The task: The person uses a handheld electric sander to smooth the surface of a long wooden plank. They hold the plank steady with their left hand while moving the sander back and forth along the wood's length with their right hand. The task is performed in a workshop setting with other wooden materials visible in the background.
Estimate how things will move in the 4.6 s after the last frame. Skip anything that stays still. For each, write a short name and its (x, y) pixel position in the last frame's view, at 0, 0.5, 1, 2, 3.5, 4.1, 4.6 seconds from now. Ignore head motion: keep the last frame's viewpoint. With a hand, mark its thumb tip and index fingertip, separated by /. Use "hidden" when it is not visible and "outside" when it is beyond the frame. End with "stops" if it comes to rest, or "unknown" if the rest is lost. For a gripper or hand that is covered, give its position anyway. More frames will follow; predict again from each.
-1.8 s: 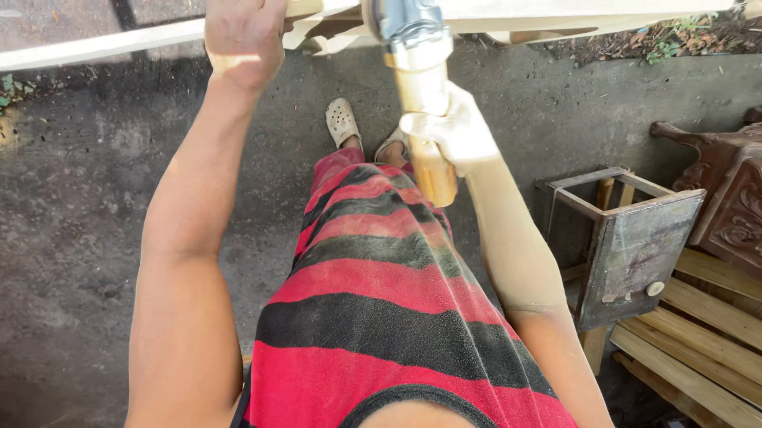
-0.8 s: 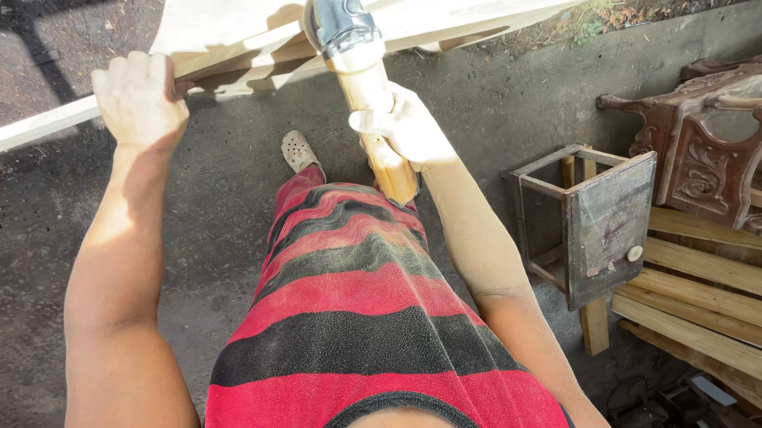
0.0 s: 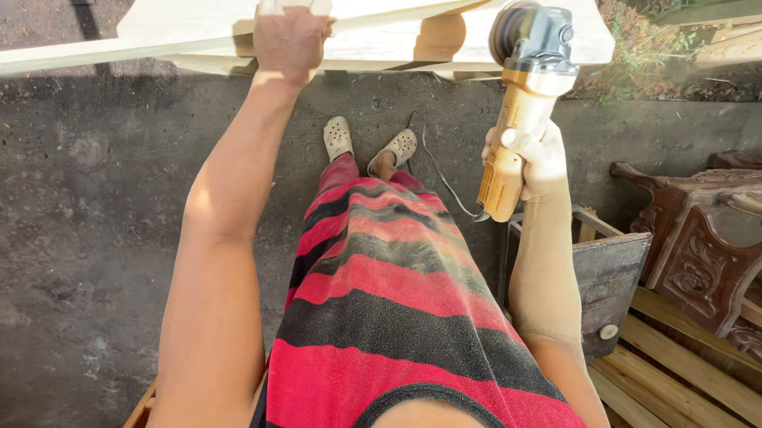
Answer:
yellow electric sander: (525, 105) (354, 87) (544, 78) (705, 88) (667, 66) (656, 64) (517, 68)
long pale wooden plank: (298, 26) (245, 24) (305, 31) (315, 19) (379, 6) (380, 3) (375, 7)
left hand: (327, 25)/(323, 24) (282, 25)/(274, 23) (286, 42)/(276, 35) (239, 41)/(225, 38) (392, 14)/(377, 9) (383, 10)/(378, 3) (380, 17)/(369, 6)
right hand: (509, 135)/(503, 122) (342, 122)/(348, 105) (530, 83)/(527, 82) (693, 97)/(683, 86) (642, 76)/(635, 73) (636, 77)/(630, 74) (509, 95)/(513, 77)

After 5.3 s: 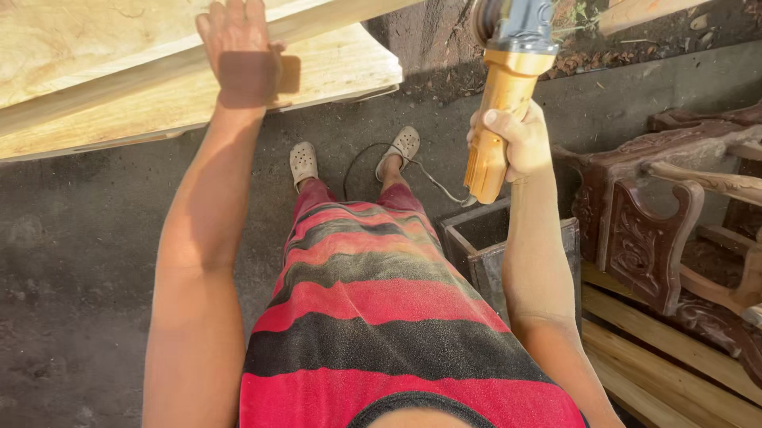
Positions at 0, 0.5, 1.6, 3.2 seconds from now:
yellow electric sander: (508, 88) (464, 60) outside (257, 80)
long pale wooden plank: (208, 57) (238, 43) (330, 13) (196, 32)
left hand: (258, 34)/(248, 13) (277, 39)/(278, 36) (265, 57)/(246, 47) (107, 54)/(99, 24)
right hand: (492, 115)/(492, 100) (451, 89)/(454, 74) (660, 7)/(650, 4) (262, 124)/(262, 94)

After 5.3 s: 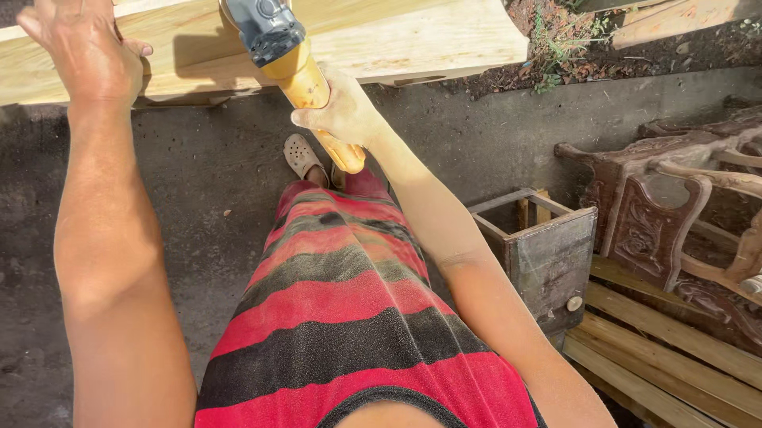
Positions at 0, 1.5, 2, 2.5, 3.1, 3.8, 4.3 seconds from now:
yellow electric sander: (298, 74) (53, 137) (306, 87) (285, 162) outside outside (246, 188)
long pale wooden plank: (226, 33) (105, 58) (103, 71) (100, 85) outside (22, 60) (76, 69)
left hand: (129, 49)/(111, 37) outside unknown
right hand: (300, 117)/(303, 82) (58, 183)/(57, 144) (291, 117)/(305, 94) (265, 182)/(281, 151) outside outside (220, 193)/(239, 157)

